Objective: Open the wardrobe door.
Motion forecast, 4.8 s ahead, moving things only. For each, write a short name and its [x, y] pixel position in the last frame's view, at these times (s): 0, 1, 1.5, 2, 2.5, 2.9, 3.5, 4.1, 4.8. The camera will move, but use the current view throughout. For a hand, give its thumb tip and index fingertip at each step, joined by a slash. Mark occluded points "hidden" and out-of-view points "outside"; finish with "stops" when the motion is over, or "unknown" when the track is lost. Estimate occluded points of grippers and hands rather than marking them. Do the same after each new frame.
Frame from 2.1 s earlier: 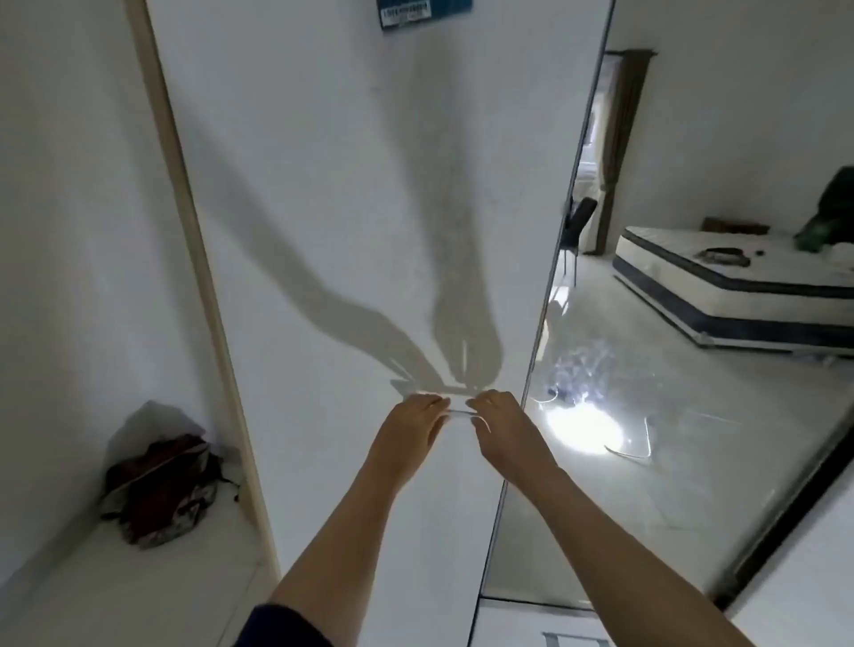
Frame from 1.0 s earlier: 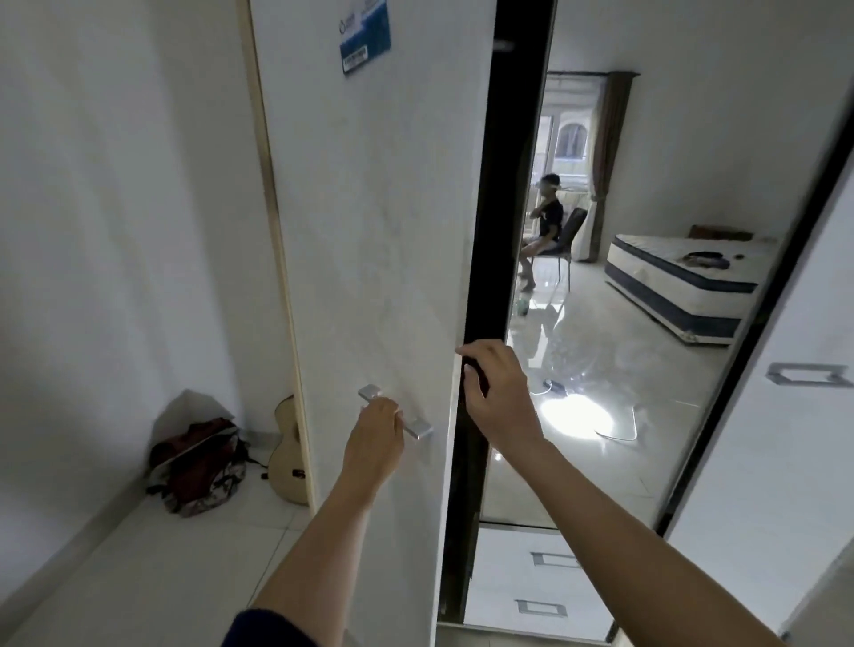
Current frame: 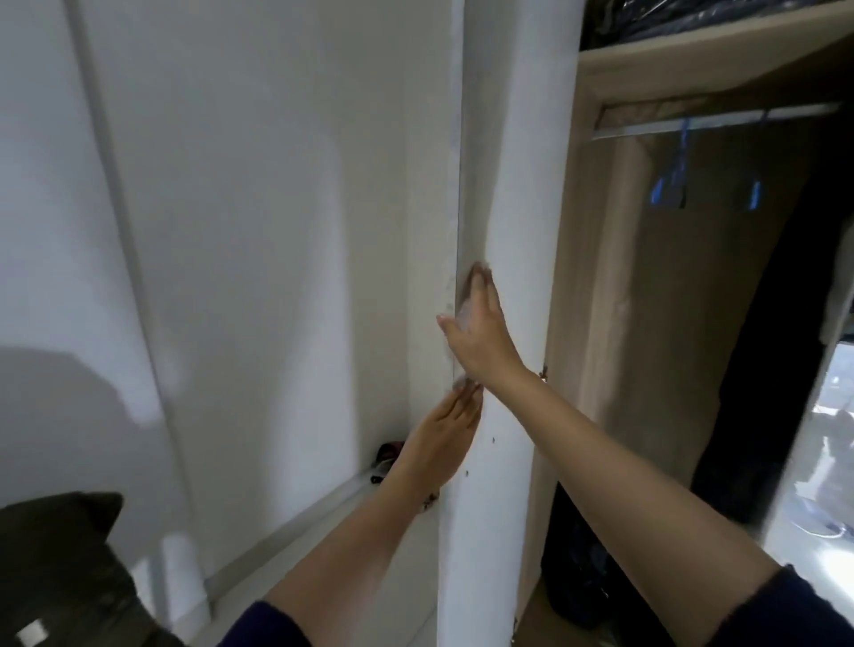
white wardrobe door: [504, 320] [494, 310] [462, 296] stops
mirrored wardrobe door: [821, 467] [821, 467] [821, 467] [821, 467] outside outside outside outside hidden
left hand: [461, 427]/[464, 406] [399, 386]/[415, 352] [523, 395]/[519, 361] [809, 365]/[766, 344] [838, 370]/[834, 351] [840, 378]/[850, 376] outside outside unknown
right hand: [442, 309]/[479, 266] [410, 274]/[407, 236] [525, 305]/[512, 267] [827, 300]/[812, 259] outside outside outside outside unknown

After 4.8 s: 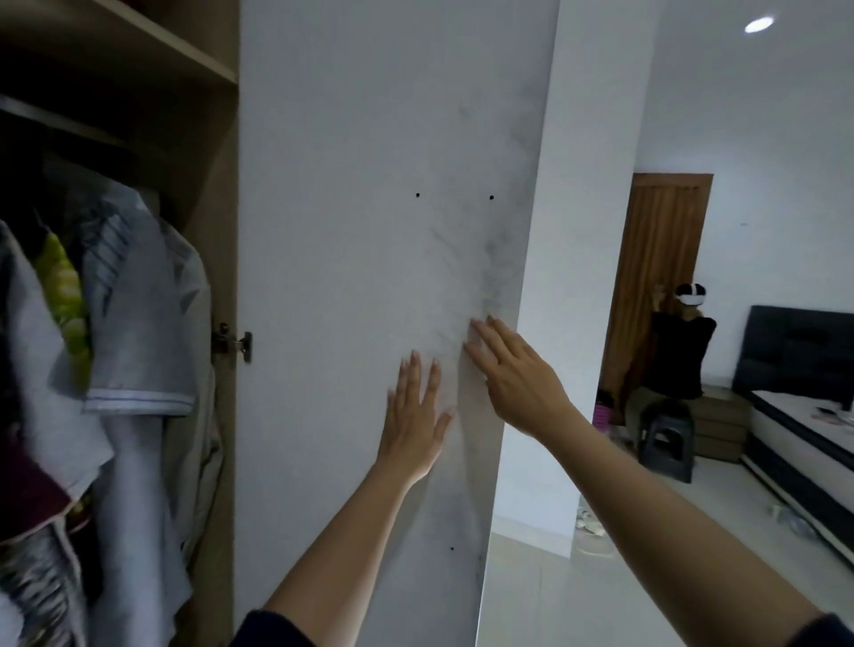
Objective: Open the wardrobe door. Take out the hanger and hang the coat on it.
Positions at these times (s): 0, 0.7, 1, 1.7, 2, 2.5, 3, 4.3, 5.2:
mirrored wardrobe door: [380, 293] [377, 302] [400, 302] [385, 274] [385, 274] [385, 274] [385, 274] [385, 274] hidden
left hand: [452, 406]/[431, 360] [450, 408]/[434, 361] [444, 405]/[436, 359] [104, 395]/[54, 342] outside outside outside outside unknown
right hand: [500, 388]/[478, 351] [478, 376]/[470, 338] [484, 379]/[470, 343] [205, 367]/[186, 345] outside outside outside outside unknown

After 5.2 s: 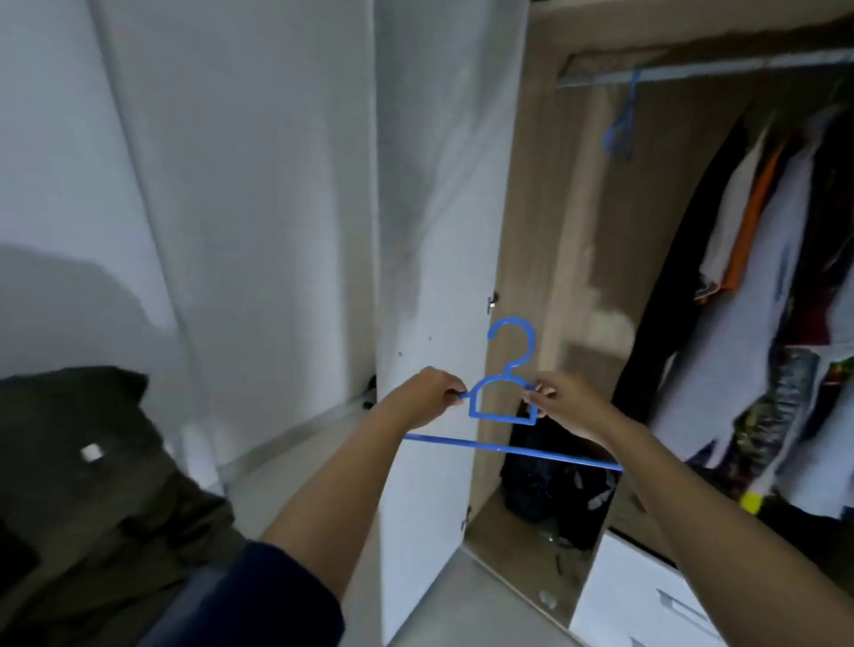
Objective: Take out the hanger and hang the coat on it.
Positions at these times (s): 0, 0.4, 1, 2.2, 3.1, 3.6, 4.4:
blue plastic hanger: [504, 407] [241, 453] [8, 440] [152, 379] [142, 376] [63, 335] [91, 274]
olive jacket with patches: [107, 494] [107, 494] [107, 494] [110, 449] [94, 444] [66, 418] [49, 370]
left hand: [453, 397]/[453, 402] [173, 459]/[182, 460] outside [94, 360]/[97, 366] [32, 353]/[36, 354] [14, 308]/[25, 305] [29, 297]/[40, 307]
right hand: [522, 395]/[528, 407] [229, 428]/[233, 443] outside [106, 344]/[116, 351] [93, 337]/[100, 349] [23, 331]/[4, 318] [28, 227]/[18, 231]

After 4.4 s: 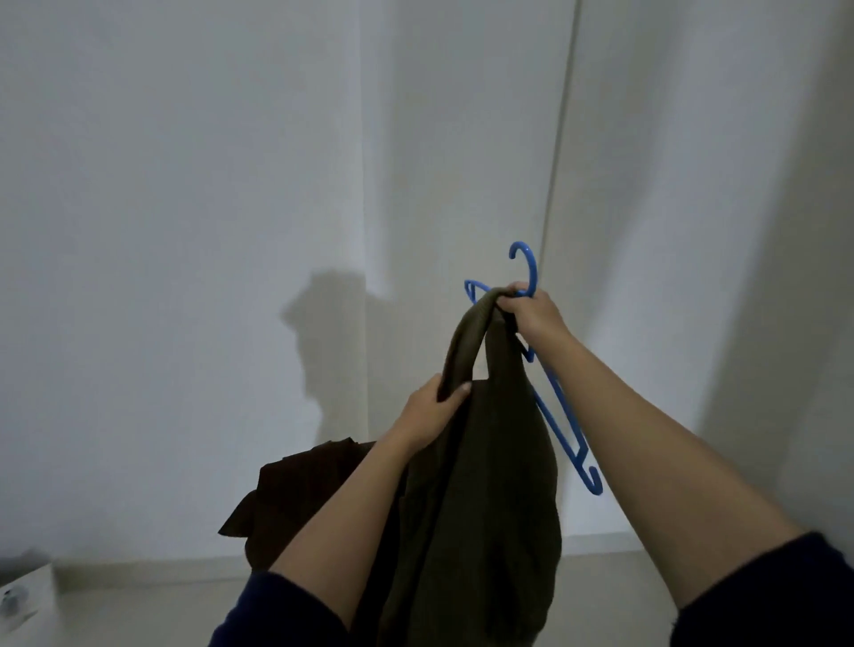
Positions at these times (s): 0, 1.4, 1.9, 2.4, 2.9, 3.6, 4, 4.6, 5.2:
blue plastic hanger: [531, 363] [620, 557] [520, 565] [528, 546] [583, 539] [528, 535] [473, 506] [423, 496] [525, 505]
olive jacket with patches: [474, 494] [399, 635] outside outside [466, 630] outside outside outside outside
left hand: [472, 380]/[471, 388] [332, 353]/[331, 393] [470, 360]/[437, 409] [483, 484]/[459, 508] [437, 448]/[459, 440] [385, 450]/[424, 420] [322, 468]/[354, 436] [256, 444]/[297, 418] [371, 466]/[353, 457]
right hand: [498, 301]/[493, 306] [622, 475]/[616, 497] [508, 480]/[503, 487] [521, 455]/[517, 435] [551, 456]/[555, 457] [551, 595]/[549, 603] [550, 488]/[581, 517] [532, 548]/[558, 587] [614, 404]/[621, 438]

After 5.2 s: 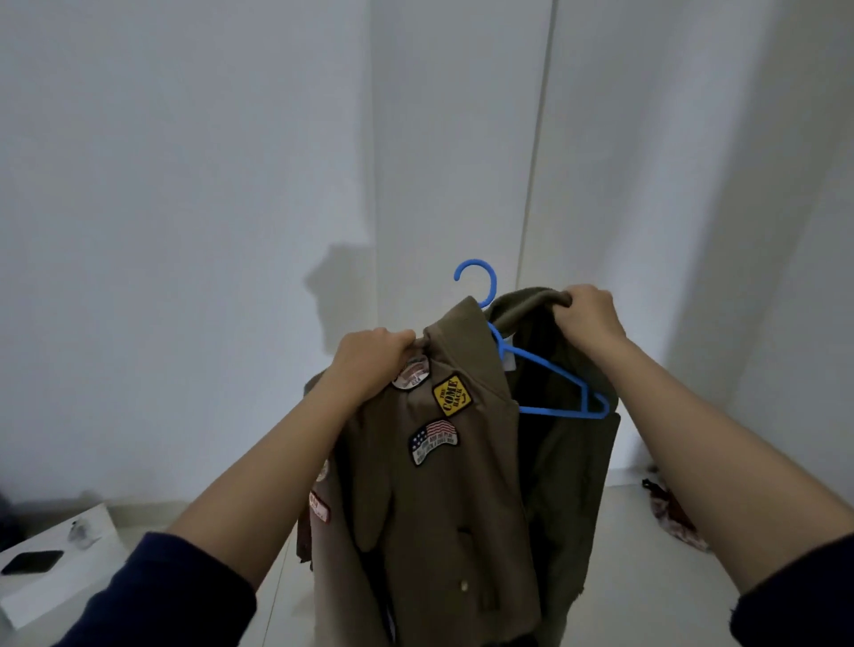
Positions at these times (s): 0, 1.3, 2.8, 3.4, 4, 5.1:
blue plastic hanger: [504, 360] [484, 281] [531, 295] [511, 309] [441, 291] [436, 287]
olive jacket with patches: [460, 480] [430, 456] [506, 468] [466, 442] [416, 435] [443, 433]
left hand: [416, 341]/[402, 342] [391, 318]/[378, 325] [481, 318]/[474, 303] [467, 282]/[447, 294] [391, 277]/[380, 295] [388, 277]/[365, 307]
right hand: [554, 302]/[557, 319] [486, 248]/[482, 251] [531, 222]/[544, 251] [507, 317]/[548, 291] [516, 290]/[520, 294] [549, 263]/[541, 269]

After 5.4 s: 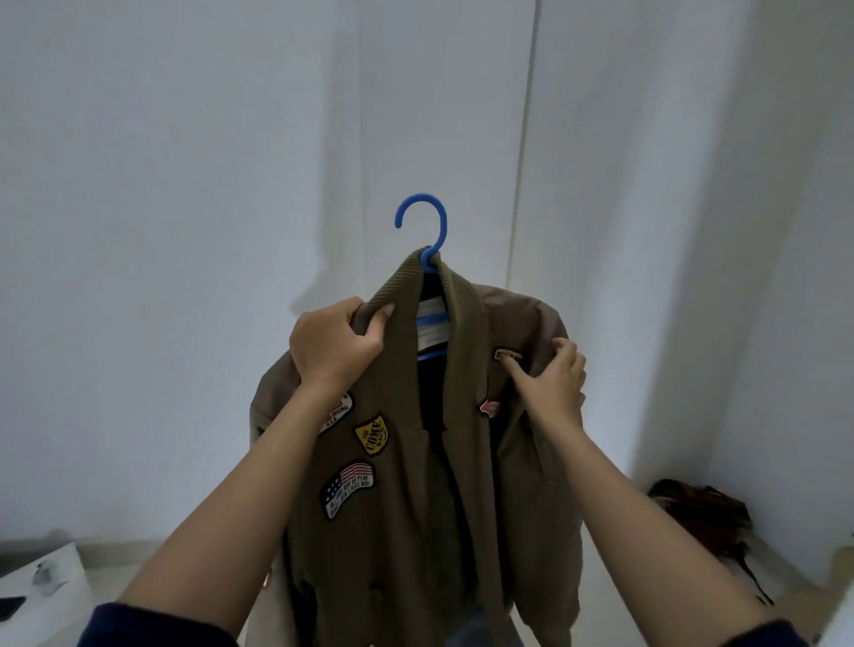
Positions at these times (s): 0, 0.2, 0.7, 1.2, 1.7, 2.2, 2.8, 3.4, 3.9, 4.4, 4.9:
blue plastic hanger: [431, 315] [425, 313] [407, 321] [404, 326] [392, 323] [447, 361] [477, 378] [536, 372] [534, 382] [726, 482] hidden
olive jacket with patches: [427, 460] [413, 450] [417, 475] [400, 482] [399, 459] [416, 486] [473, 503] [524, 503] [485, 516] outside outside
left hand: [387, 304]/[361, 333] [378, 303]/[356, 328] [356, 308]/[322, 341] [356, 305]/[323, 338] [340, 309]/[307, 342] [405, 336]/[364, 360] [458, 339]/[454, 341] [493, 341]/[486, 353] [458, 350]/[450, 366] [598, 361]/[587, 368] outside
right hand: [508, 358]/[549, 347] [561, 348]/[558, 351] [545, 301]/[533, 299] [504, 299]/[508, 298] [576, 325]/[566, 326] [462, 244]/[450, 255] [453, 261]/[460, 272] [518, 263]/[526, 272] [526, 254]/[533, 263] [817, 267]/[853, 256] unknown

